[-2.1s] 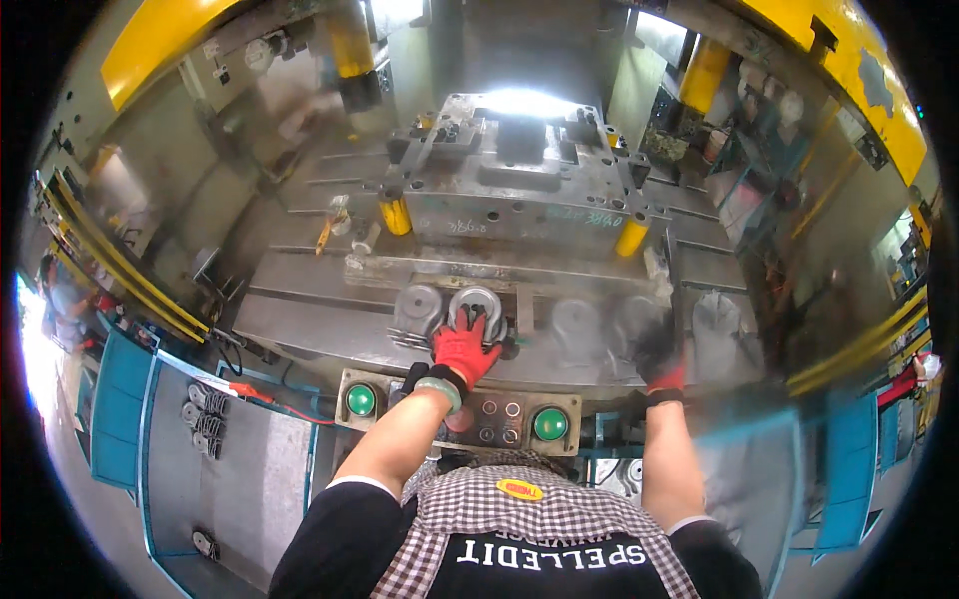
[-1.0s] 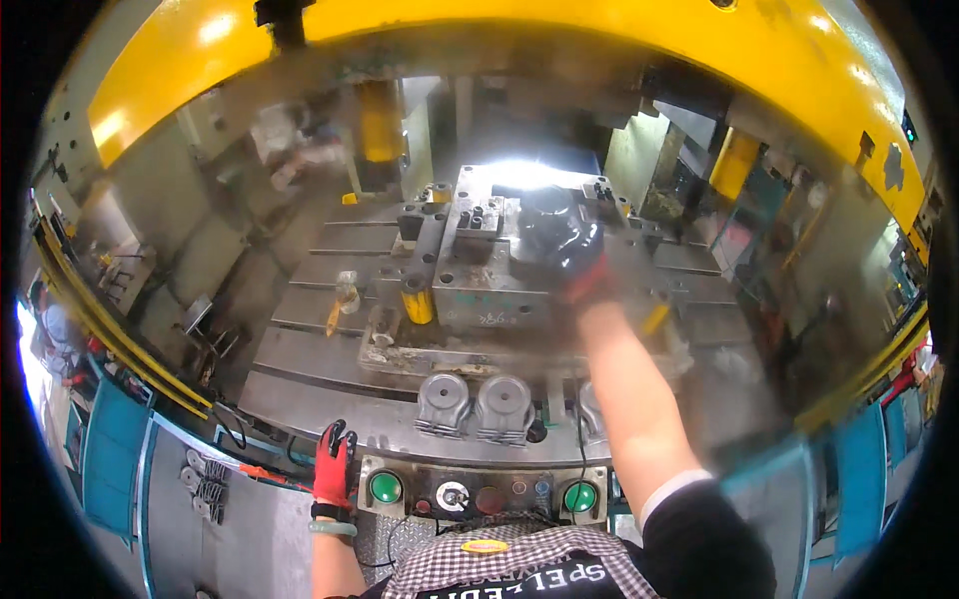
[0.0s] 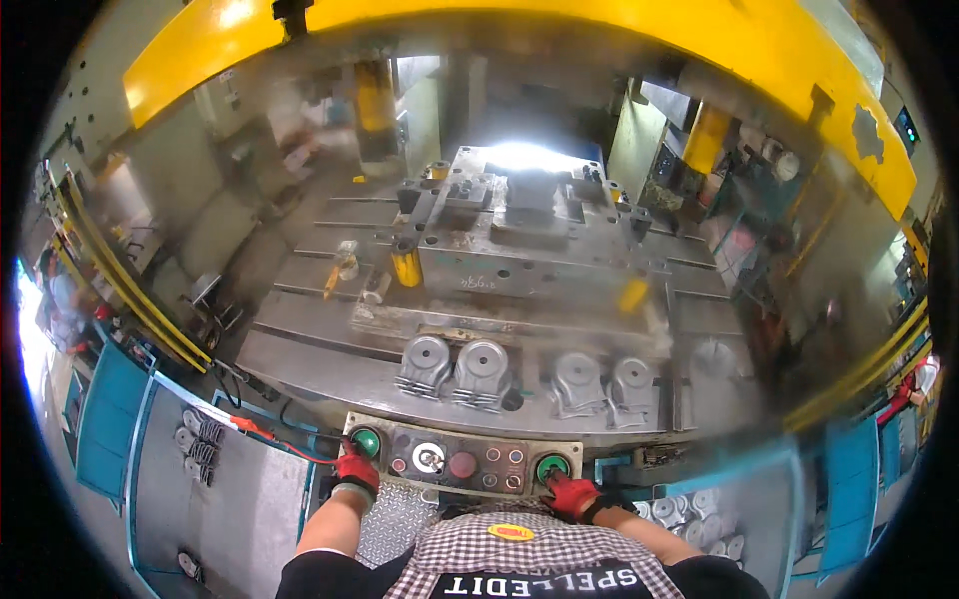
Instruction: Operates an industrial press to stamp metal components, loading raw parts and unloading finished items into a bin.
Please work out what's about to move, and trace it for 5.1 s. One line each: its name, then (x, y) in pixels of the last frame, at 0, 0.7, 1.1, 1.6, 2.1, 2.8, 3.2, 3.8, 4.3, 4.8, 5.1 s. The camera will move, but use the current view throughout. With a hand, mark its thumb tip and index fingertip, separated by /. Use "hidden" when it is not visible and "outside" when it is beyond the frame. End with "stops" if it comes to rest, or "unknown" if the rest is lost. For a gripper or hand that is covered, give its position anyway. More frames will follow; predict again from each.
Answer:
round-headed metal bracket: (530, 195) (530, 195) (530, 195) (530, 195) (534, 184) (431, 352) hidden hidden hidden hidden hidden
stack of stamped metal brackets: (426, 364) (426, 364) (426, 364) (426, 364) (426, 364) (426, 364) (414, 371) (423, 365) (278, 488) (211, 533) (204, 516)
left hand: (372, 458)/(364, 450) (365, 464)/(355, 443) (369, 465)/(352, 444) (541, 202)/(512, 170) (537, 164)/(522, 164) (436, 384)/(423, 349) (408, 384)/(382, 361) (423, 367)/(412, 363) (273, 499)/(279, 491) (219, 540)/(221, 542) (214, 521)/(217, 523)
right hand: (539, 500)/(547, 481) (538, 498)/(547, 480) (539, 497)/(548, 480) (558, 488)/(559, 475) (575, 507)/(575, 497) (515, 452)/(511, 435) (444, 370)/(444, 350) (452, 372)/(448, 351) (391, 450)/(382, 439) (258, 432)/(257, 417) (257, 425)/(246, 403)

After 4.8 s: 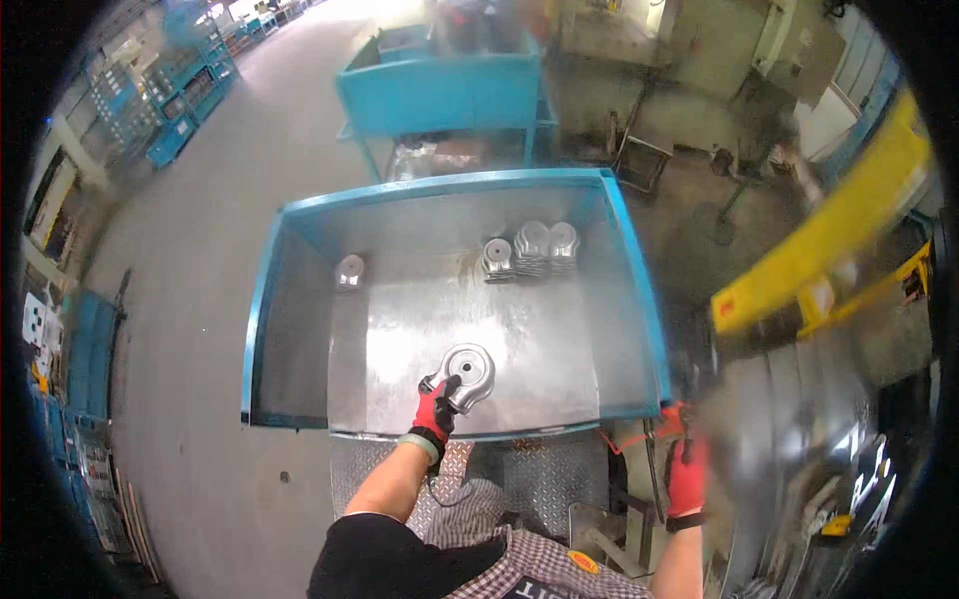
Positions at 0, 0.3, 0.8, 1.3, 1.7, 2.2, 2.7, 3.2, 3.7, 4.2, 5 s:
stack of stamped metal brackets: (465, 374) (457, 311) (464, 264) (460, 259) (460, 259) (460, 259) (460, 259) (460, 259) (460, 259) (460, 259) hidden
stack of stamped metal brackets: (752, 598) (752, 598) (752, 598) (752, 598) (752, 598) (751, 598) outside (546, 404) (493, 244) (490, 247) (514, 260)
left hand: (455, 377)/(447, 371) (454, 319)/(451, 318) (462, 276)/(454, 278) (473, 331)/(479, 339) (599, 492)/(608, 501) outside (711, 597)/(730, 589) (514, 409)/(512, 391) (485, 264)/(486, 259) (496, 287)/(495, 282) (513, 378)/(512, 376)
right hand: (678, 444)/(689, 426) (673, 419)/(692, 392) (656, 454)/(673, 427) (617, 437)/(639, 413) (632, 523)/(653, 512) outside outside (679, 524)/(685, 513) (606, 495)/(612, 486) (587, 478)/(595, 466) (580, 595)/(578, 588)

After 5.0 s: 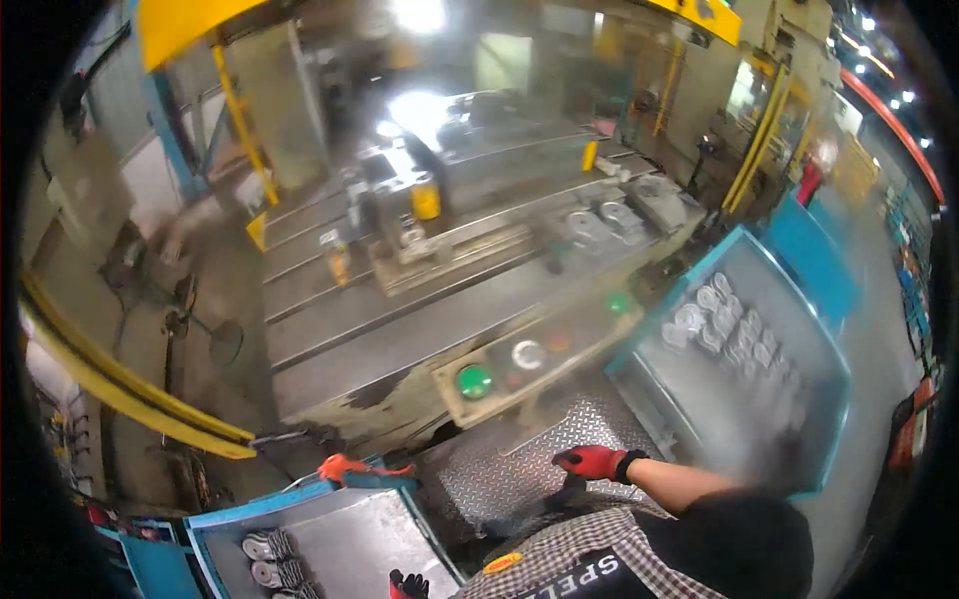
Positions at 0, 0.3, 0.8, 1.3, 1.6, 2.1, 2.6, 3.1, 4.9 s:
grey cloth rag: (659, 201) (659, 201) (659, 201) (659, 201) (659, 201) (656, 224) (680, 212) (713, 229) (687, 248)
left hand: (391, 574)/(393, 571) (440, 524)/(448, 528) (393, 454)/(396, 453) (400, 405)/(390, 399) (533, 343)/(530, 344) (659, 218)/(644, 195) (685, 211)/(675, 201) (702, 248)/(691, 244) (688, 273)/(677, 266)
right hand: (559, 465)/(557, 460) (649, 387)/(640, 393) (672, 269)/(670, 270) (675, 226)/(671, 233) (675, 225)/(662, 234) (680, 282)/(678, 271) (702, 263)/(697, 259) (720, 251)/(714, 240) (690, 260)/(684, 255)

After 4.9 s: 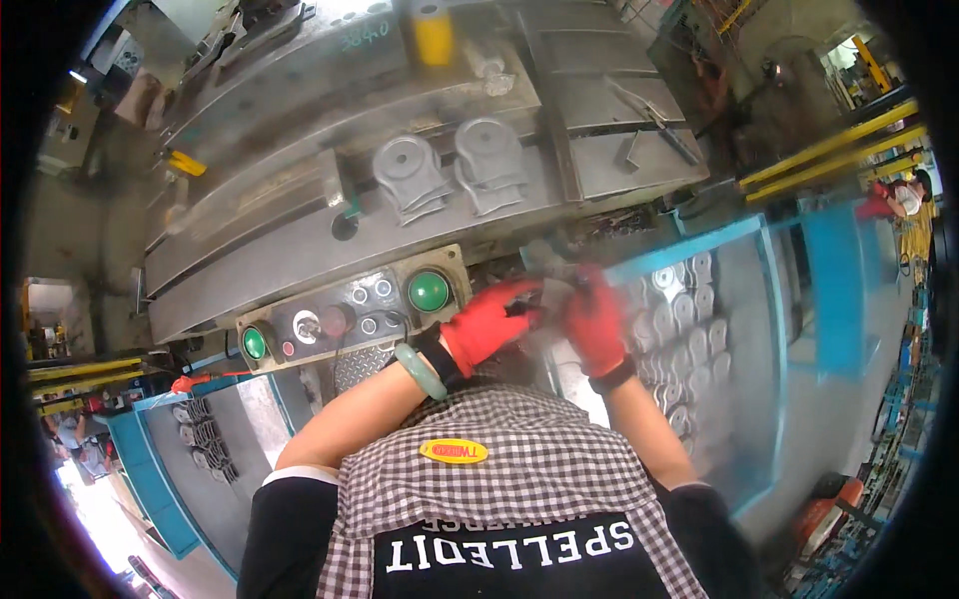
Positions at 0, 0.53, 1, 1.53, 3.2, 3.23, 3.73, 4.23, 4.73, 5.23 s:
grey cloth rag: (554, 280) (566, 281) (571, 287) (563, 289) (605, 281) (599, 277) (498, 259) (291, 214) (122, 270) (164, 162)
left hand: (542, 318)/(542, 287) (524, 294)/(521, 265) (550, 316)/(558, 266) (546, 309)/(551, 269) (515, 311)/(511, 240) (525, 310)/(516, 239) (407, 243)/(409, 227) (209, 238)/(172, 203) (111, 278)/(89, 244) (102, 298)/(106, 259)
right hand: (568, 293)/(569, 273) (610, 270)/(602, 262) (584, 292)/(589, 272) (571, 315)/(579, 271) (669, 260)/(654, 250) (665, 257)/(650, 247) (650, 241)/(667, 234) (565, 222)/(571, 206) (297, 314)/(272, 295) outside

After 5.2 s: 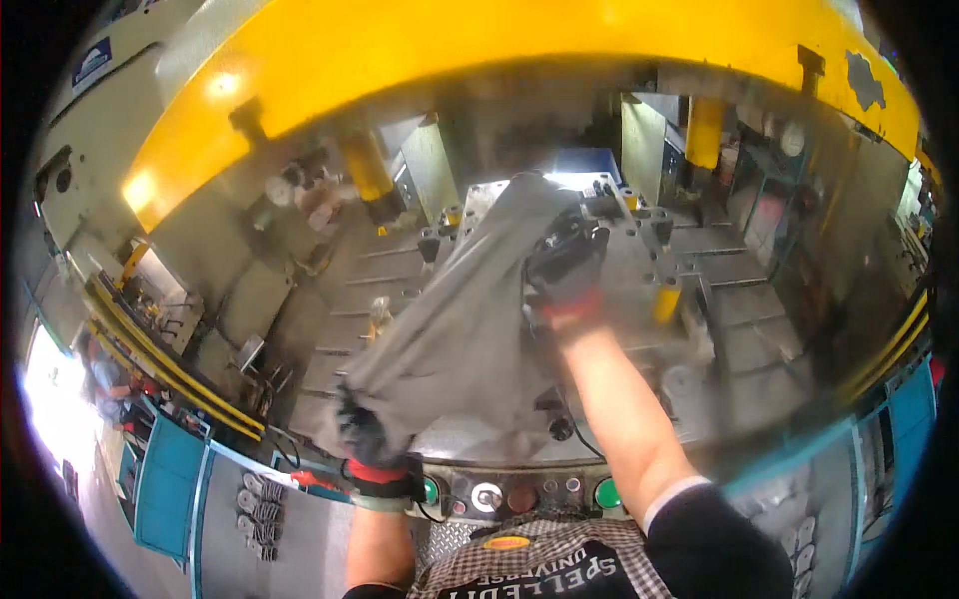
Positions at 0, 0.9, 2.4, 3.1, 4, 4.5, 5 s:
grey cloth rag: (465, 322) (485, 254) (528, 255) (518, 263) (539, 332) (733, 339) (804, 330)
left hand: (343, 387)/(359, 359) (401, 301)/(411, 289) (465, 296)/(475, 280) (458, 293)/(470, 282) (523, 344)/(536, 324) (696, 397)/(712, 369) (609, 435)/(602, 433)
right hand: (601, 220)/(565, 193) (507, 155)/(512, 137) (580, 136)/(561, 129) (537, 161)/(530, 144) (537, 319)/(549, 275) (798, 298)/(821, 247) (822, 273)/(835, 254)

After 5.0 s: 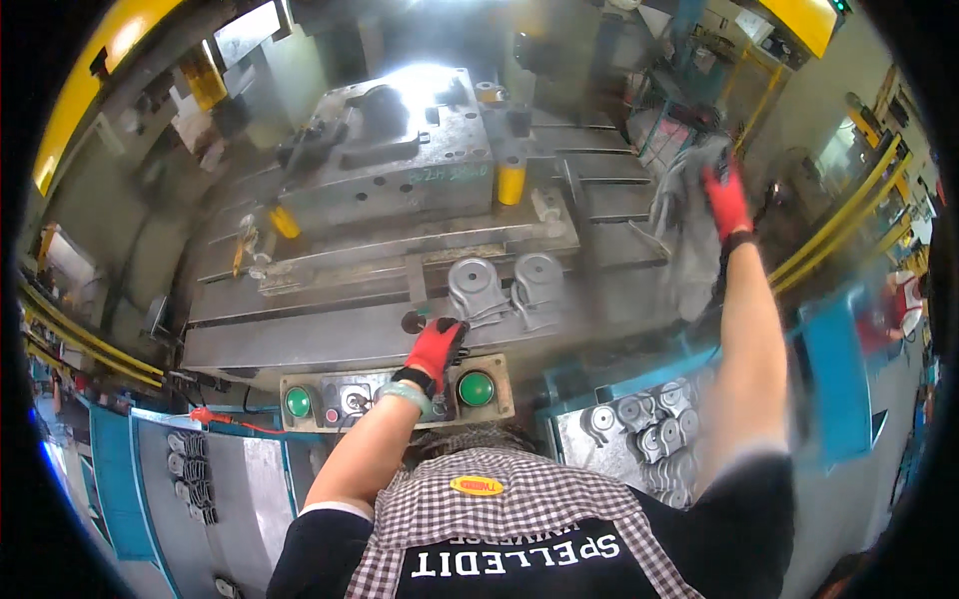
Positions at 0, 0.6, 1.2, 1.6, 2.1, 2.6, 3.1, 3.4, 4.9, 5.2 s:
grey cloth rag: (686, 225) (644, 260) stops
round-headed metal bracket: (477, 288) (475, 288) (480, 292) (429, 182) (389, 107) stops
left hand: (464, 327)/(460, 326) (466, 324)/(468, 312) (441, 324)/(452, 312) (318, 314)/(337, 309) (271, 330)/(287, 325) (253, 324)/(273, 317) (327, 424)/(309, 403) (333, 425)/(314, 405) (332, 330)/(332, 338) (402, 117)/(370, 95)
right hand: (703, 164)/(722, 151) (505, 295)/(486, 303) (529, 284)/(492, 281) (499, 217)/(450, 200) (438, 94)/(401, 80) (449, 160)/(403, 175) (493, 429)/(497, 405) (489, 427)/(494, 402) (485, 409)/(489, 395) (513, 391)/(506, 396)

